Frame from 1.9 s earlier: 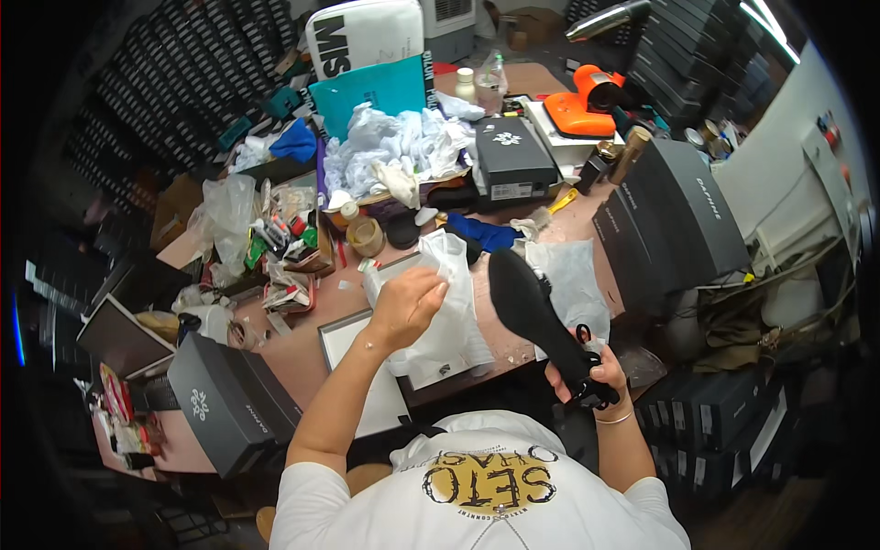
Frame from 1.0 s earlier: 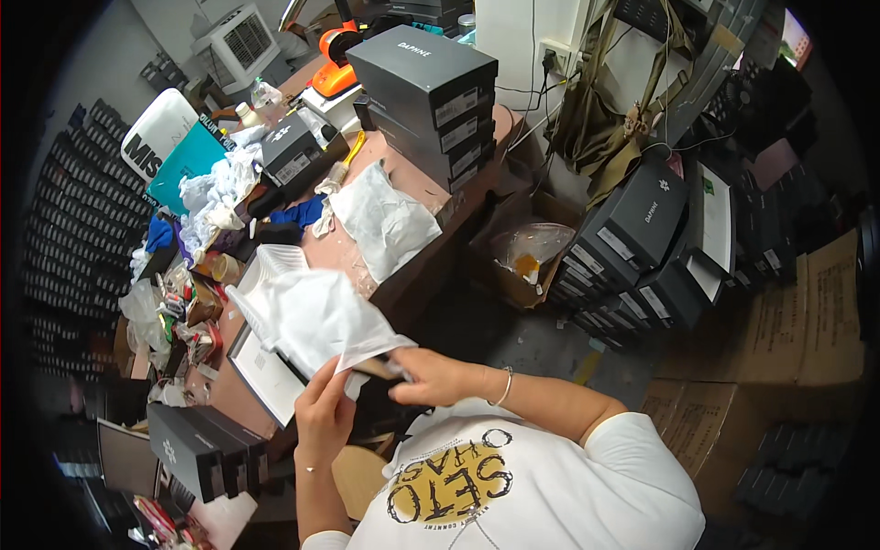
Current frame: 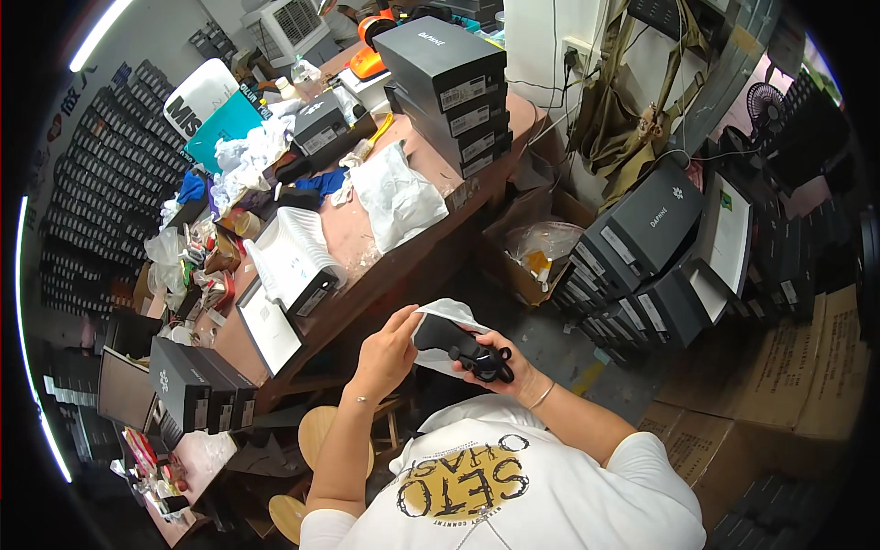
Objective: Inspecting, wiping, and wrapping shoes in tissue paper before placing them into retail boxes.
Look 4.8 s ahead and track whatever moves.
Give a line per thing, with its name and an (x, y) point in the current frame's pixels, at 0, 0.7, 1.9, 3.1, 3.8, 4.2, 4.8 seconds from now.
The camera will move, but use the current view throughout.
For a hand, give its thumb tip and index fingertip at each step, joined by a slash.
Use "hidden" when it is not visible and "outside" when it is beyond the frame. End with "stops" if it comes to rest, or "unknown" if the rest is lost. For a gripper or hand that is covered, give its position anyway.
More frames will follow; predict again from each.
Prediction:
white shoe dust bag: (443, 324) (418, 321) (239, 228) (291, 267) (239, 250) (239, 250) hidden
shoe in white dust bag: (396, 197) (396, 197) (396, 197) (397, 195) (298, 182) (289, 274) (300, 277)
left hand: (408, 342)/(419, 315) (420, 342)/(433, 306) (312, 260)/(306, 241) (317, 283)/(304, 269) (290, 227)/(313, 228) (269, 292)/(252, 257) (315, 272)/(291, 271)
right hand: (481, 337)/(459, 328) (497, 327)/(474, 326) (329, 239)/(333, 240) (431, 224)/(447, 189) (282, 191)/(292, 197) (296, 254)/(292, 249) (333, 245)/(337, 235)

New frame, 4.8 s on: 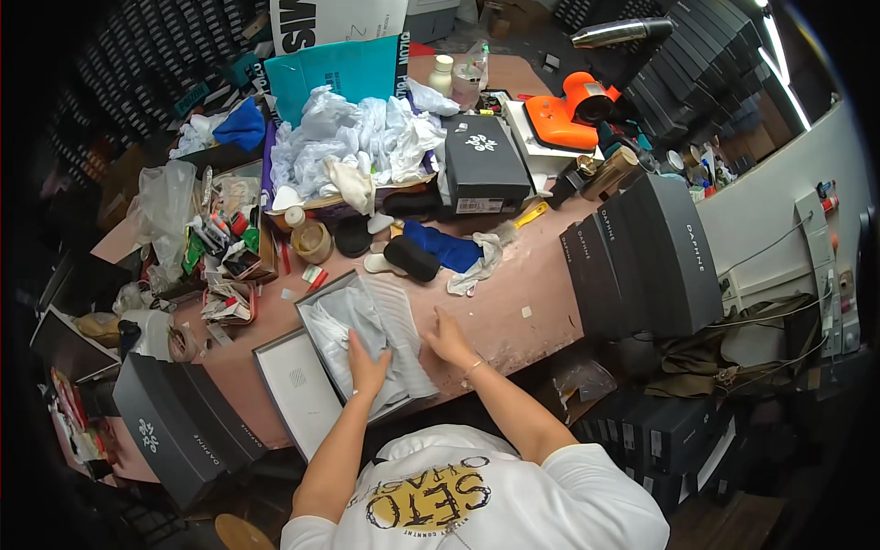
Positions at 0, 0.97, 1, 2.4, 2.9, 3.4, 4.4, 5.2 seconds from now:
dark grey shoebox base: (360, 349) (360, 349) (360, 349) (601, 262) (704, 246) (697, 242) stops
grey shoebox lid with white logo: (300, 388) (305, 392) (304, 392) (620, 246) (733, 235) stops
white ribbed box liner paper: (399, 327) (340, 343) (341, 341) hidden hidden hidden hidden hidden
dark grey shoebox base: (179, 423) (179, 423) (179, 423) (179, 423) (179, 423) (186, 433) (350, 369) (358, 364)
grey shoebox lid with white logo: (149, 436) (149, 436) (149, 436) (149, 436) (149, 436) (150, 431) (346, 362) (361, 360)
blue wiping cloth: (444, 247) (444, 247) (444, 247) (444, 247) (444, 247) (444, 247) (420, 235) (249, 340)
left hand: (388, 353)/(349, 330) (345, 410)/(335, 406) (346, 411)/(337, 408) (508, 363)/(506, 309) (350, 379)/(327, 355) (155, 453)/(166, 444) (337, 395)/(330, 390) (349, 402)/(341, 396)
right hand: (422, 331)/(427, 316) (355, 368)/(346, 319) (351, 374)/(336, 323) (674, 289)/(673, 249) (760, 242)/(761, 219) (348, 460)/(325, 436) (442, 228)/(440, 219) (294, 327)/(276, 308)

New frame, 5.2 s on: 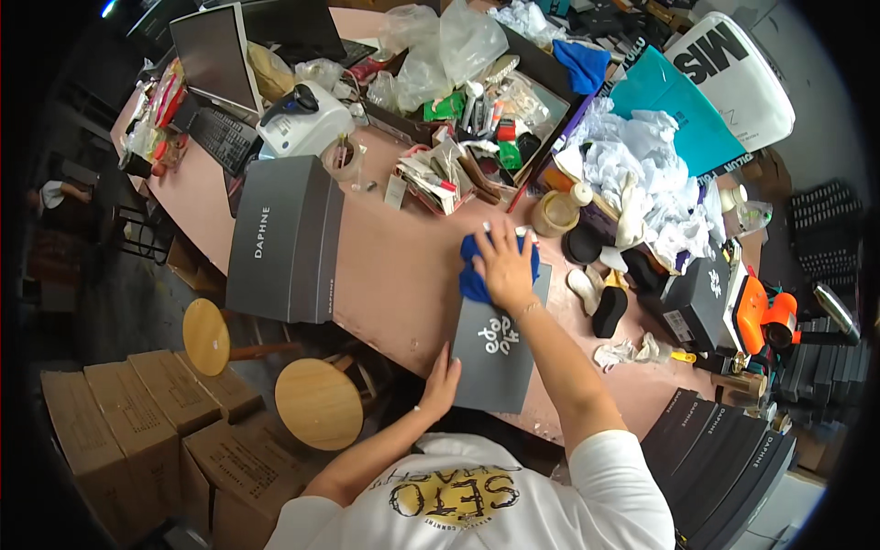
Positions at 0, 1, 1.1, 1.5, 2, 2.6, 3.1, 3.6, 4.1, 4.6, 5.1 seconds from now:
dark grey shoebox base: (495, 344) (495, 344) (495, 344) (495, 344) (515, 346) (524, 355) (551, 362) (550, 373) (571, 369) stops
grey shoebox lid with white logo: (498, 335) (508, 328) (518, 336) (448, 315) (428, 317) stops
blue wiping cloth: (492, 267) (590, 365) stops
white shoe dust bag: hidden hidden hidden (533, 350) (544, 339) (587, 399) (593, 394) (600, 394) (585, 382) (553, 357) (505, 332)
left hand: (457, 359)/(446, 341) (476, 340)/(468, 327) (480, 339)/(476, 327) (398, 311)/(396, 286) (489, 383)/(499, 368) (454, 407)/(456, 400) (517, 354)/(513, 345) (515, 369)/(506, 360) (529, 433)/(533, 387) (492, 362)/(513, 377) (466, 345)/(498, 332)
right hand: (479, 260)/(482, 231) (522, 363)/(537, 346) (534, 364)/(534, 363) (450, 415)/(468, 373) (570, 345)/(571, 345) (594, 402)/(595, 388) (602, 400)/(602, 385) (610, 402)/(609, 388) (587, 394)/(603, 375) (607, 364)/(591, 356) (471, 440)/(479, 436)

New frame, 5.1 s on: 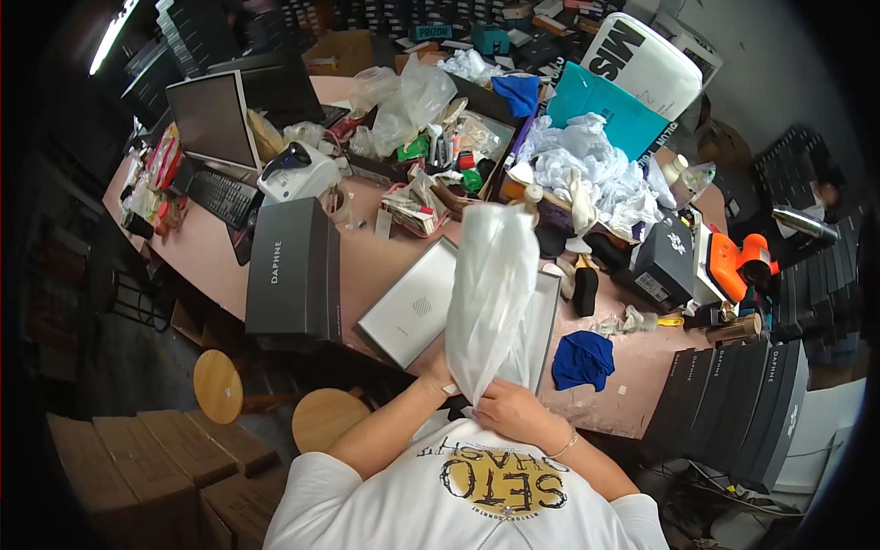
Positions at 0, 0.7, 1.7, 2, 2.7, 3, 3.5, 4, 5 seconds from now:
white shoe dust bag: (490, 296) (426, 286) (513, 261) stops
white shoe dust bag: (513, 325) (513, 325) (496, 320) (500, 315) (477, 341) (455, 321) (482, 334) (503, 341) (557, 314)
white foam divider strip: (537, 309) (537, 309) (579, 309) (591, 324) (565, 341) hidden hidden hidden hidden
left hand: (463, 329)/(489, 319) (336, 270)/(351, 270) (448, 306)/(449, 291) (411, 289)/(420, 284) (378, 294)/(398, 289) (360, 301)/(389, 292) (395, 292)/(419, 289) (417, 279)/(438, 280) (466, 239)/(476, 254)
right hand: (481, 416)/(489, 412) (594, 382)/(599, 369) (519, 349)/(542, 316) (514, 373)/(523, 358) (563, 359)/(582, 343) (511, 346)/(511, 330) (508, 361)/(505, 342) (497, 376)/(498, 350) (577, 422)/(594, 424)

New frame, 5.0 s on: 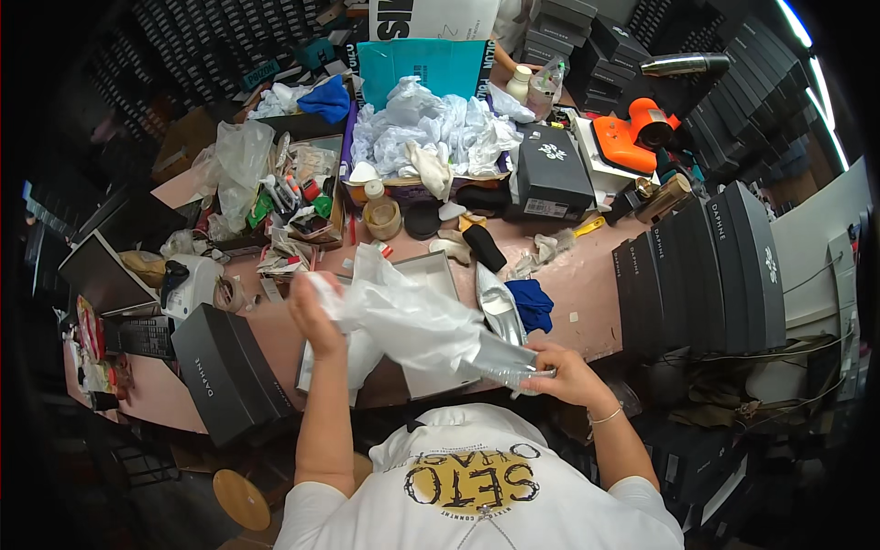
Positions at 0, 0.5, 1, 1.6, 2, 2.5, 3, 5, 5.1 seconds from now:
white shoe dust bag: (401, 319) (339, 354) stops
silver pointed-toe pump: (498, 360) (434, 313) (432, 356) (415, 363) (410, 373) (419, 378) (396, 363) (467, 343) (466, 343)
crumpled white tissue paper: hidden (470, 308) (464, 308) (433, 325) (430, 318) (346, 316) (347, 306) (406, 322) (406, 322)
left hand: (313, 280)/(332, 287) (398, 304)/(435, 298) (398, 344)/(412, 337) (373, 328)/(398, 323) (378, 328)/(411, 332) (386, 328)/(412, 325) (356, 333)/(391, 320) (393, 343)/(413, 336) (392, 343)/(412, 337)
right hand: (524, 386)/(545, 378) (465, 382)/(476, 374) (423, 338)/(424, 332) (442, 348)/(442, 346) (427, 364)/(425, 346) (358, 315)/(346, 280) (440, 324)/(436, 295) (495, 336)/(454, 341) (493, 335)/(452, 340)

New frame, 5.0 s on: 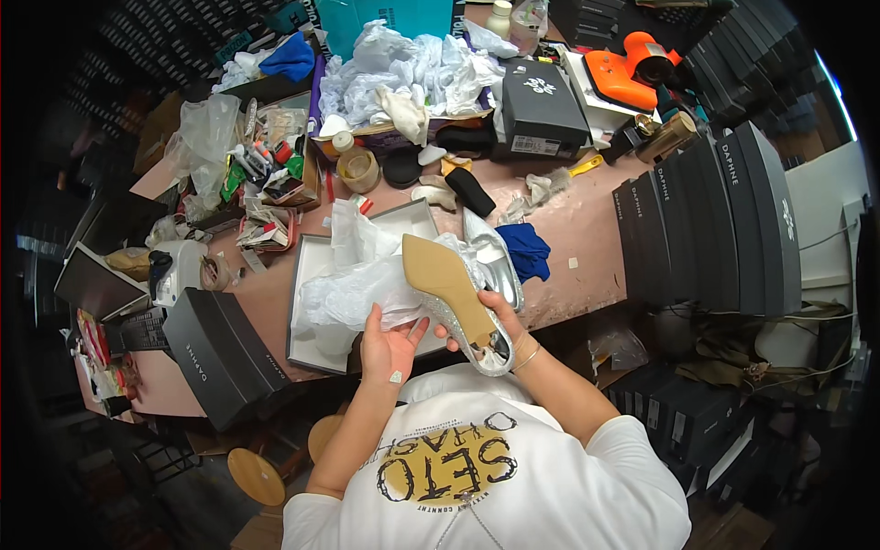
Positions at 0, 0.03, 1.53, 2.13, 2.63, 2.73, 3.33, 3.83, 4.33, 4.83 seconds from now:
silver pointed-toe pump: (454, 300) (454, 301) (394, 302) (393, 345) (406, 364) (406, 370) (403, 395) (385, 384) (386, 378) (398, 344)
crumpled white tissue paper: (364, 293) (364, 293) (364, 293) (374, 305) (384, 329) (377, 333) (388, 357) (350, 328) (371, 332) (349, 293)
left hand: (377, 303)/(399, 294) (376, 303)/(398, 295) (354, 290)/(397, 277) (365, 303)/(407, 306) (399, 353)/(402, 328) (400, 353)/(405, 336) (408, 359)/(403, 326) (377, 339)/(381, 305) (387, 345)/(384, 308) (379, 306)/(367, 279)
right hand: (485, 291)/(440, 298) (482, 291)/(438, 297) (399, 353)/(401, 299) (431, 304)/(434, 270) (444, 321)/(427, 288) (444, 318)/(427, 272) (383, 348)/(329, 283) (417, 353)/(392, 342) (419, 298)/(417, 281) (394, 283)/(396, 275)

